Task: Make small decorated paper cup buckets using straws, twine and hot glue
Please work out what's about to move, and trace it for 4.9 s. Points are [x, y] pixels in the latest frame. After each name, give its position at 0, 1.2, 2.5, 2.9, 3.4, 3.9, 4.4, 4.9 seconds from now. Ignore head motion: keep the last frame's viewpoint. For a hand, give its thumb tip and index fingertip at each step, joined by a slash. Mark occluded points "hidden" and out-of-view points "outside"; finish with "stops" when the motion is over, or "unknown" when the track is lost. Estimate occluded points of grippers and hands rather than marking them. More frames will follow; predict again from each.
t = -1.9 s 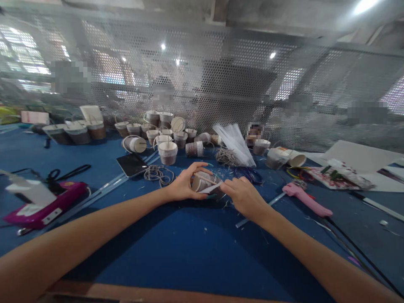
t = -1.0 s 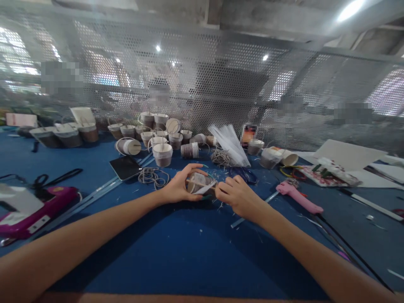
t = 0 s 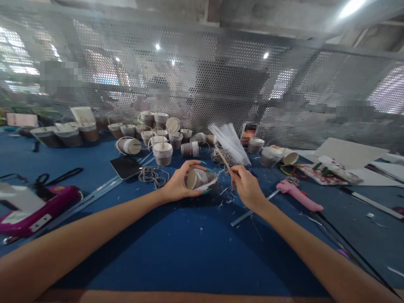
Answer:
twine-wrapped paper cup with white trim: [199, 179] [191, 169] [190, 170] [191, 170] [191, 170] [189, 168] [184, 164] [187, 165]
pink hot glue gun: [295, 193] [277, 161] [227, 184] [226, 183] [225, 183] [228, 185] [253, 176] [254, 180]
thin wooden stick: [223, 160] [227, 181] stops
left hand: [203, 192]/[201, 164] [196, 175]/[189, 156] [193, 175]/[191, 159] [193, 176]/[192, 160] [194, 176]/[192, 160] [193, 174]/[190, 159] [190, 169]/[182, 154] [191, 170]/[184, 155]
right hand: [234, 172]/[230, 173] [271, 166]/[278, 169] [221, 193]/[222, 195] [221, 191]/[220, 193] [221, 191]/[216, 190] [225, 190]/[229, 196] [258, 180]/[266, 175] [260, 185]/[268, 180]

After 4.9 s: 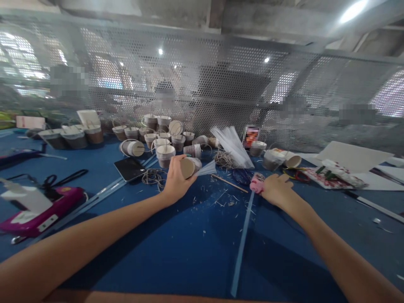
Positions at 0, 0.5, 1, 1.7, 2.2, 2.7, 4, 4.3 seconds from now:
twine-wrapped paper cup with white trim: [190, 167] [196, 171] [203, 180] [202, 180] [203, 182] stops
pink hot glue gun: [258, 183] [267, 192] stops
thin wooden stick: [230, 183] [230, 183] [226, 182] [239, 161] [221, 182] [218, 186] [213, 193] [215, 193]
left hand: [194, 172]/[187, 157] [199, 180]/[194, 160] [204, 193]/[203, 168] [204, 194]/[204, 169] [205, 197]/[207, 170] stops
right hand: [263, 188]/[271, 184] [226, 186]/[231, 180] [225, 186]/[230, 182] [240, 167]/[238, 174] [224, 183]/[227, 194] [220, 187]/[224, 196] [213, 206]/[227, 201] [214, 200]/[230, 201]

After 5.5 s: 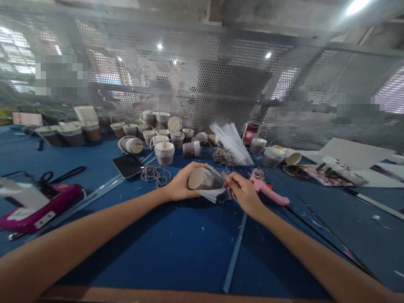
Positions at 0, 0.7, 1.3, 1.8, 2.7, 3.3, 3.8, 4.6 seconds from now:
thin wooden stick: [218, 174] [213, 185] [212, 186] [212, 186] [233, 166] stops
left hand: [204, 195]/[207, 168] [205, 197]/[208, 169] [205, 197]/[208, 169] [205, 196]/[207, 170] [204, 190]/[205, 166] [206, 185]/[201, 170] [208, 190]/[201, 176] [209, 190]/[204, 177]
right hand: [226, 177]/[227, 187] [217, 187]/[224, 195] [216, 187]/[224, 191] [217, 187]/[225, 191] [231, 174]/[236, 168] [214, 196]/[225, 179] [210, 199]/[214, 175] [209, 199]/[211, 176]

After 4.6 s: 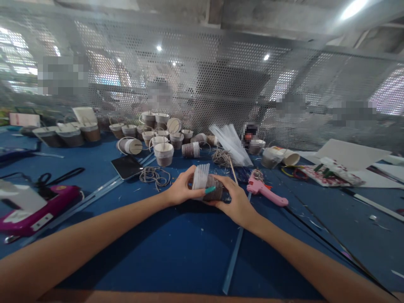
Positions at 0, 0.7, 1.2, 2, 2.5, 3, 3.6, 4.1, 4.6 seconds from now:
left hand: [208, 191]/[204, 178] [208, 195]/[203, 182] [207, 193]/[202, 183] [208, 193]/[202, 183] [206, 198]/[208, 174] [205, 200]/[209, 186] [207, 196]/[207, 173] [204, 193]/[196, 189] [208, 189]/[204, 187]
right hand: [209, 200]/[210, 177] [211, 200]/[209, 177] [212, 200]/[209, 178] [212, 200]/[209, 178] [217, 196]/[208, 180] [218, 197]/[207, 181] [215, 197]/[210, 181] stops

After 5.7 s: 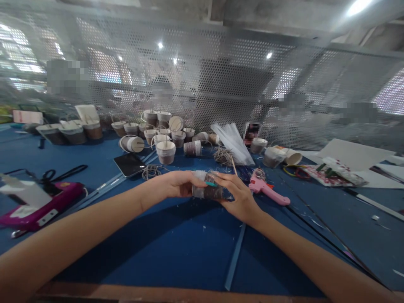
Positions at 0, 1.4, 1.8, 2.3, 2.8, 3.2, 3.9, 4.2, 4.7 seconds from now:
twine-wrapped paper cup with white trim: [208, 186] [211, 185] [213, 184] [212, 182] [204, 172] [205, 173] [205, 173] [206, 175] [206, 176]
pink hot glue gun: [264, 188] [264, 188] [264, 188] [264, 188] [264, 188] [259, 181] [249, 168] [246, 171] [241, 177]
left hand: [207, 185]/[208, 179] [210, 184]/[205, 186] [211, 181]/[209, 183] [210, 180]/[204, 184] [204, 172]/[200, 178] [207, 183]/[207, 178] [204, 184]/[199, 187] [205, 183]/[203, 186] [207, 188]/[202, 192]
right hand: [218, 194]/[211, 178] [214, 195]/[218, 179] [217, 192]/[218, 176] [223, 189]/[215, 175] [248, 176]/[261, 164] unknown

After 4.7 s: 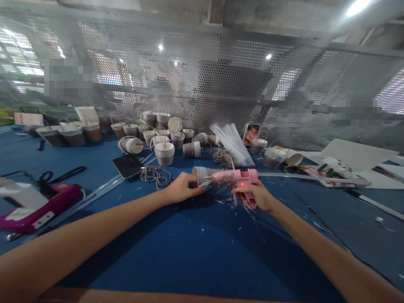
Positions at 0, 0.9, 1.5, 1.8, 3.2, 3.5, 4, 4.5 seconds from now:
pink hot glue gun: [239, 178] [237, 181] [237, 181] [236, 182] [239, 179] [244, 176] [274, 179] [286, 193]
right hand: [235, 189]/[237, 192] [233, 192]/[241, 199] [233, 193]/[237, 197] [232, 193]/[238, 200] [236, 190]/[246, 198] [240, 186]/[240, 190] [282, 178]/[285, 174] [236, 174]/[243, 173]

